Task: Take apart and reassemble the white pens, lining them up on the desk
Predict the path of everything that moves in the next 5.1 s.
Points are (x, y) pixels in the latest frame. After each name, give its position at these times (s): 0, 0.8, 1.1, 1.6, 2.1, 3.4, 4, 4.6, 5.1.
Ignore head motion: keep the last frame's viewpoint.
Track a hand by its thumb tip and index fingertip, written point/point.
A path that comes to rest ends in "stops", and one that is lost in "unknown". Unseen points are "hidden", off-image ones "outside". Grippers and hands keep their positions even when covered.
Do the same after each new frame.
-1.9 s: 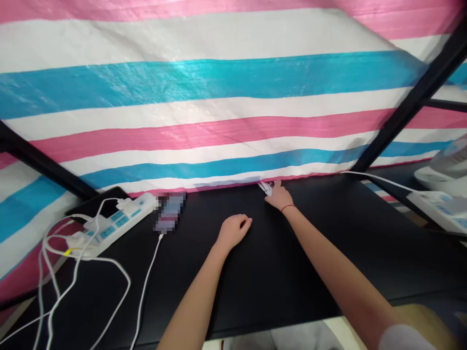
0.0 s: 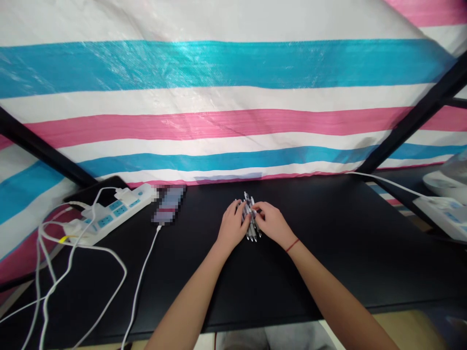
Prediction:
bunch of white pens: (250, 218) (248, 218) (248, 216) (243, 218) (241, 223) hidden (228, 225) stops
white pen with grey grip: hidden (257, 216) (257, 214) (262, 217) (255, 212) (262, 205) (259, 204) (260, 207) (259, 198)
dark translucent pen: hidden hidden hidden (252, 213) (248, 219) hidden hidden hidden (239, 225)
left hand: (248, 215)/(246, 202) (253, 218)/(257, 205) (253, 215)/(253, 202) (247, 195)/(245, 187) (247, 197)/(245, 197) (245, 210)/(240, 197) (249, 209)/(250, 211) (250, 210)/(251, 208) (241, 204)/(244, 201)
right hand: (258, 214)/(251, 211) (262, 213)/(254, 210) (258, 213)/(254, 211) (250, 233)/(256, 220) (243, 239)/(251, 219) (263, 198)/(273, 187) (272, 196)/(272, 204) (270, 197)/(275, 210) (275, 196)/(277, 192)

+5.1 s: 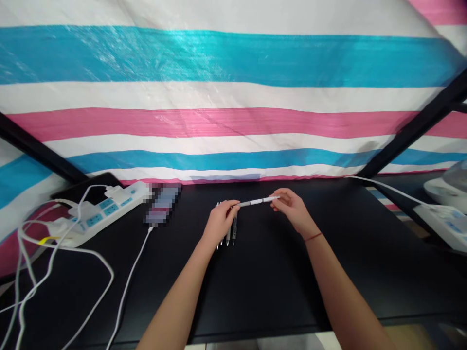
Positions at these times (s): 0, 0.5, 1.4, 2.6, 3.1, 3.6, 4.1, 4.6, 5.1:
white pen with grey grip: (256, 201) (256, 201) (256, 202) (254, 202) (254, 202) (254, 202) (257, 199) (263, 198) (265, 198)
right hand: (273, 200)/(276, 196) (276, 196)/(274, 195) (276, 194)/(275, 199) (272, 198)/(271, 200) (273, 197)/(272, 198) (272, 198)/(270, 197) (278, 196)/(276, 196) (285, 194)/(284, 193) (288, 193)/(288, 192)

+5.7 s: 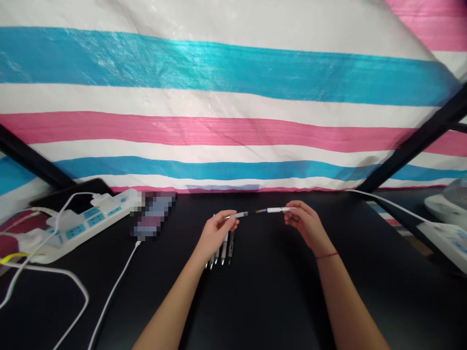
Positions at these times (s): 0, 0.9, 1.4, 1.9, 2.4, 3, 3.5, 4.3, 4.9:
white pen with grey grip: (264, 211) (259, 215) (258, 217) (259, 215) (255, 217) (252, 217) (252, 214) (254, 213) (257, 215)
right hand: (290, 208)/(288, 207) (278, 214)/(276, 210) (279, 216)/(276, 212) (278, 216)/(275, 211) (274, 217)/(269, 212) (273, 215)/(270, 218) (278, 211)/(275, 211) (277, 212)/(276, 212) (280, 208)/(278, 210)

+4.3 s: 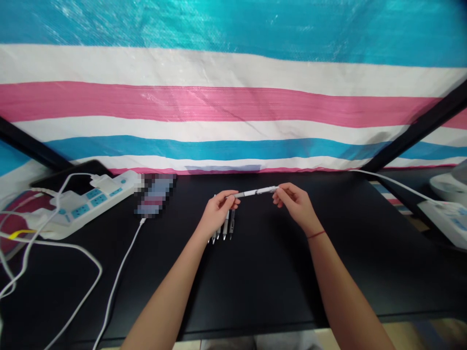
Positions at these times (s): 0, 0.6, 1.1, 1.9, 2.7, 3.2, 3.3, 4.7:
white pen with grey grip: (253, 193) (257, 194) (263, 196) (276, 206) (268, 211) (265, 214) stops
left hand: (236, 196)/(238, 193) (239, 197)/(242, 195) (248, 202)/(250, 197) (248, 200)/(247, 213) (255, 206)/(263, 209) (263, 214)/(266, 210) (263, 215)/(266, 211) (267, 225)/(264, 212)
right hand: (277, 191)/(276, 191) (280, 187)/(278, 190) (285, 185)/(282, 183) (287, 183)/(282, 176) (279, 187)/(273, 178) (266, 197)/(265, 184) stops

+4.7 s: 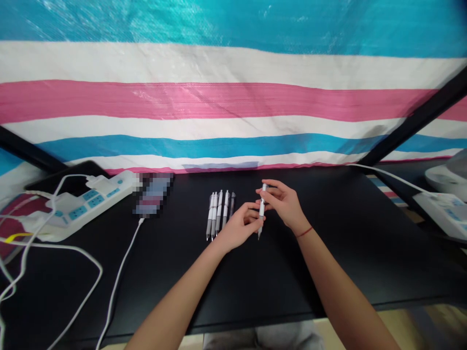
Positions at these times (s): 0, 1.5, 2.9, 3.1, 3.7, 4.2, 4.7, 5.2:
white pen with grey grip: (262, 210) (244, 191) (262, 186) stops
dark translucent pen: (231, 212) (231, 212) (231, 212) (232, 214) (253, 202) (252, 198) (251, 195) (249, 192)
left hand: (266, 221)/(263, 209) (251, 204)/(247, 194) (228, 202)/(229, 206) (234, 206)/(227, 209) (248, 210)/(246, 206) (240, 203)/(242, 208) (234, 197)/(236, 192) (233, 196)/(234, 192)
right hand: (263, 194)/(262, 181) (254, 203)/(253, 192) (265, 196)/(268, 202) (264, 195)/(268, 201) (263, 187)/(265, 202) (267, 189)/(263, 192) (271, 184)/(269, 194) (267, 189)/(266, 193)

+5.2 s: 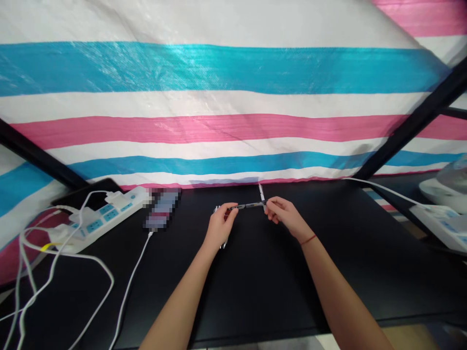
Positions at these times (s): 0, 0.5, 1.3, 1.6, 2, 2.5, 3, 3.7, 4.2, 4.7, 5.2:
left hand: (236, 209)/(238, 205) (238, 210)/(239, 205) (227, 205)/(228, 201) (225, 205)/(225, 201) (223, 203)/(225, 201) (232, 207)/(235, 204) (235, 208)/(237, 204) stops
right hand: (267, 202)/(266, 206) (267, 202)/(265, 205) (275, 198)/(275, 198) (276, 197)/(277, 197) (279, 196)/(277, 195) (271, 200)/(268, 198) (272, 200)/(265, 199) (271, 200)/(268, 198) (269, 203)/(266, 209) (266, 207)/(264, 203) (269, 199)/(269, 210)

